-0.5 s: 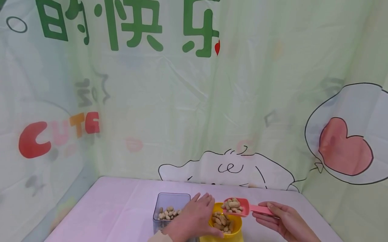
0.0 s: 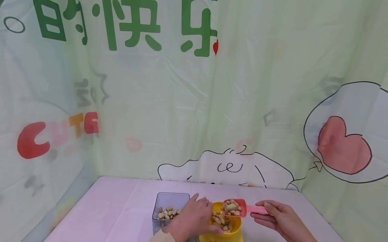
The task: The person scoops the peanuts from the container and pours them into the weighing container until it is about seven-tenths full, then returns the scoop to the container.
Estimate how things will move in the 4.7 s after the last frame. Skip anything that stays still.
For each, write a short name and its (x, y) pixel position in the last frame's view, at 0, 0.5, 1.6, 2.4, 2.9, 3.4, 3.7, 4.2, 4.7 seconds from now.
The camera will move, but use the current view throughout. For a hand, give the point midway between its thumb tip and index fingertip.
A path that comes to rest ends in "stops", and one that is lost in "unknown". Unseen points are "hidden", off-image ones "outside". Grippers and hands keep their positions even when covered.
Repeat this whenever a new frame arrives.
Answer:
pink plastic scoop: (242, 208) (242, 208) (244, 204) (238, 202) (231, 199) (223, 195) (213, 194) (195, 196) (184, 203)
scoopful of peanuts: (231, 207) (228, 211) (220, 219) stops
left hand: (227, 219) (225, 223) (226, 222) (220, 207) (206, 201) (194, 197) (184, 196) (175, 200) (177, 200)
right hand: (269, 203) (267, 203) (269, 199) (265, 197) (258, 194) (249, 190) (240, 189) (220, 190) (208, 196)

